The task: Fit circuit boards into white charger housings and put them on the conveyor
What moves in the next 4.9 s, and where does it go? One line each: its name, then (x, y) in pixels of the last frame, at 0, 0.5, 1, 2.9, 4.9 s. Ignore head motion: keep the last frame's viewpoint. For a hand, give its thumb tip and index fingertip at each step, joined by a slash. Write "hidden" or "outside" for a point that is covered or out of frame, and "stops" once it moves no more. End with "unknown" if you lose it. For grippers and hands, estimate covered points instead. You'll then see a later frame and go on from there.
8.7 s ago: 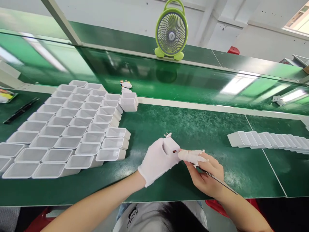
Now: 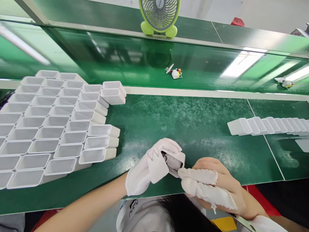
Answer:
circuit board with plug cap: (176, 73) (176, 73) (176, 73) (168, 102) hidden

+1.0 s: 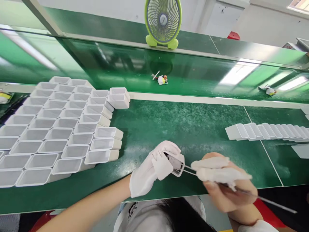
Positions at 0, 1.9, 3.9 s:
circuit board with plug cap: (162, 80) (170, 107) hidden
left hand: (173, 157)/(177, 153) (158, 130)/(152, 114) (174, 164)/(173, 142)
right hand: (208, 176)/(203, 172) (184, 106)/(175, 103) unknown

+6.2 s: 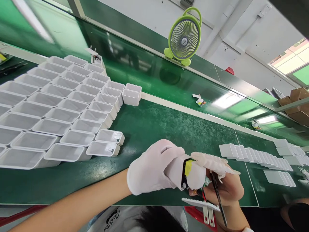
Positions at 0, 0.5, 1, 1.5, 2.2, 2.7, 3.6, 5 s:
metal tweezers: (218, 196) (215, 192) (219, 149) (211, 187) (204, 191) (200, 189) (202, 188) (201, 187)
white charger housing: (176, 171) (180, 172) (172, 151) (168, 145) (168, 145) (169, 148) stops
circuit board with plug cap: (192, 175) (185, 189) (173, 137) (166, 133) (166, 132) (168, 135) (168, 136) (171, 137)
left hand: (175, 178)/(185, 153) (182, 177)/(190, 162) (181, 165)/(175, 149) (176, 155)/(169, 151) (175, 153)/(168, 153) (176, 156)/(172, 155) (176, 155)/(165, 150) (175, 155)/(167, 153)
right hand: (188, 186)/(195, 160) (184, 186)/(193, 163) (226, 140)/(207, 146) (184, 165)/(184, 170) (183, 165)/(182, 176) (184, 167)/(181, 176) (183, 164)/(185, 179) (182, 165)/(179, 168)

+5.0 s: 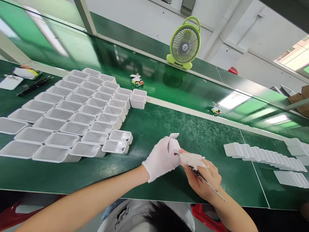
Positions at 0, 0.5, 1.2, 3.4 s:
metal tweezers: (203, 179) (201, 197) (201, 191) hidden
white charger housing: (174, 148) (173, 147) (172, 145) (176, 140)
circuit board with plug cap: (174, 136) (173, 135) (172, 132) (176, 127)
left hand: (179, 153)/(171, 150) (179, 154)/(169, 150) (178, 151)/(167, 147) (188, 152)/(180, 140)
right hand: (185, 160)/(183, 163) (185, 167)/(177, 170) (181, 163)/(178, 170) unknown

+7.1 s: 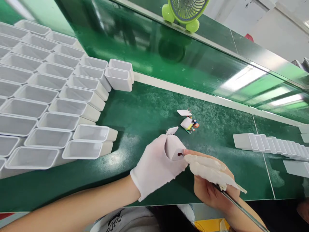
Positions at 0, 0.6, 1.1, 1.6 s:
metal tweezers: (229, 198) (229, 192) (232, 179) (233, 199)
circuit board with plug cap: (172, 131) (173, 130) (173, 128) (174, 126)
left hand: (186, 157)/(173, 154) (185, 153)/(175, 150) (186, 153)/(173, 148) (188, 155)/(177, 148)
right hand: (195, 167)/(186, 166) (196, 165)/(187, 165) (195, 159)/(188, 155) (193, 166)/(184, 166)

